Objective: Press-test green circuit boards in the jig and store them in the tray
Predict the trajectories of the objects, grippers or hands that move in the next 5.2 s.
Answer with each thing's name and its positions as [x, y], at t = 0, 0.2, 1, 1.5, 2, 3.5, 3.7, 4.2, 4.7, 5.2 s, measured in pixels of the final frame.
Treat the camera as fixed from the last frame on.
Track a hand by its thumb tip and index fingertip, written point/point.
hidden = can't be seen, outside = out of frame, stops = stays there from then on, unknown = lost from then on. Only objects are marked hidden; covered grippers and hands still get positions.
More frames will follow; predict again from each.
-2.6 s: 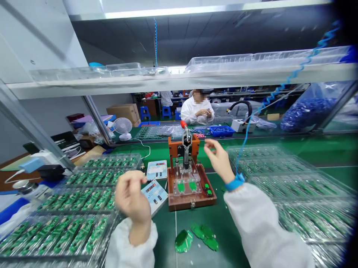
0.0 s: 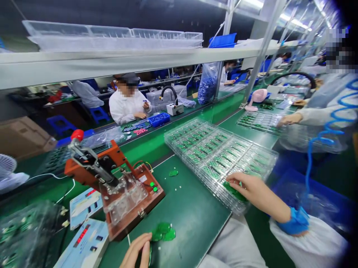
red-handled jig lever: [77, 136] [77, 136] [77, 136] [77, 136] [77, 136] [77, 136] [75, 133] [71, 196] [92, 190] [92, 189]
green circuit board: [230, 187] [229, 188] [224, 193] [224, 193] [224, 193] hidden hidden hidden hidden hidden
green circuit board: hidden hidden [141, 260] [119, 227] [121, 211] stops
green circuit board: [163, 227] [163, 227] [166, 230] [146, 206] [137, 198] [133, 200] stops
right hand: [229, 181]/[226, 181] [230, 181]/[226, 180] [173, 230]/[152, 234] [149, 214]/[142, 207] [139, 203]/[133, 198] [90, 133]/[92, 130] [58, 117]/[67, 130] [92, 195]/[60, 198] [109, 199]/[86, 199] [107, 197]/[80, 202]

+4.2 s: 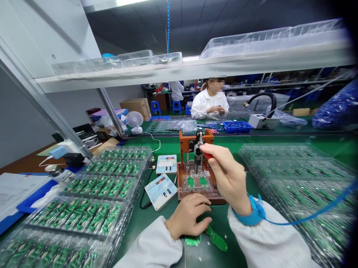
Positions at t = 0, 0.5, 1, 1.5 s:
left hand: [211, 220]/[213, 213] [205, 207]/[205, 210] [168, 195]/[169, 167] [170, 197]/[170, 168]
right hand: [210, 160]/[202, 151] [207, 170]/[202, 160] stops

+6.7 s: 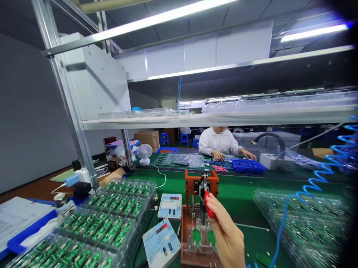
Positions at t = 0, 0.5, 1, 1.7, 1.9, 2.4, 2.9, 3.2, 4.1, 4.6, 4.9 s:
red-handled jig lever: [209, 203] [204, 155] [202, 157] stops
green circuit board: [197, 236] [197, 236] [197, 236] outside outside outside outside outside stops
green circuit board: [211, 237] [211, 237] [211, 237] outside outside outside outside stops
green circuit board: hidden hidden hidden outside outside outside outside outside outside [199, 236] [199, 238]
green circuit board: hidden hidden hidden outside outside outside outside outside outside [214, 239] [214, 241]
right hand: [212, 217]/[208, 203] [206, 149]/[200, 146] [228, 198]/[226, 192] outside/[221, 265] outside outside outside outside outside [214, 245]/[210, 233] [215, 250]/[211, 237]

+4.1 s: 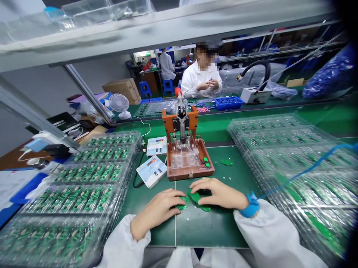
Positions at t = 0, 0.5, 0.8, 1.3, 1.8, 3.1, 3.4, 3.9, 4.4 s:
red-handled jig lever: [178, 92] [178, 92] [178, 92] [178, 92] [176, 85] [183, 134] stops
green circuit board: [181, 204] [180, 161] stops
green circuit board: [195, 197] [191, 160] stops
left hand: [181, 208]/[190, 206] [181, 164]/[180, 159] [180, 165]/[180, 161] [189, 179]/[192, 175] [198, 191]/[201, 186] [169, 166]/[168, 161] [159, 173]/[160, 150] [158, 173]/[158, 150] [154, 176]/[157, 151]
right hand: [197, 200]/[190, 193] [191, 163]/[188, 157] [192, 166]/[189, 159] [201, 147]/[198, 146] [172, 70]/[170, 83] [189, 146]/[181, 137] stops

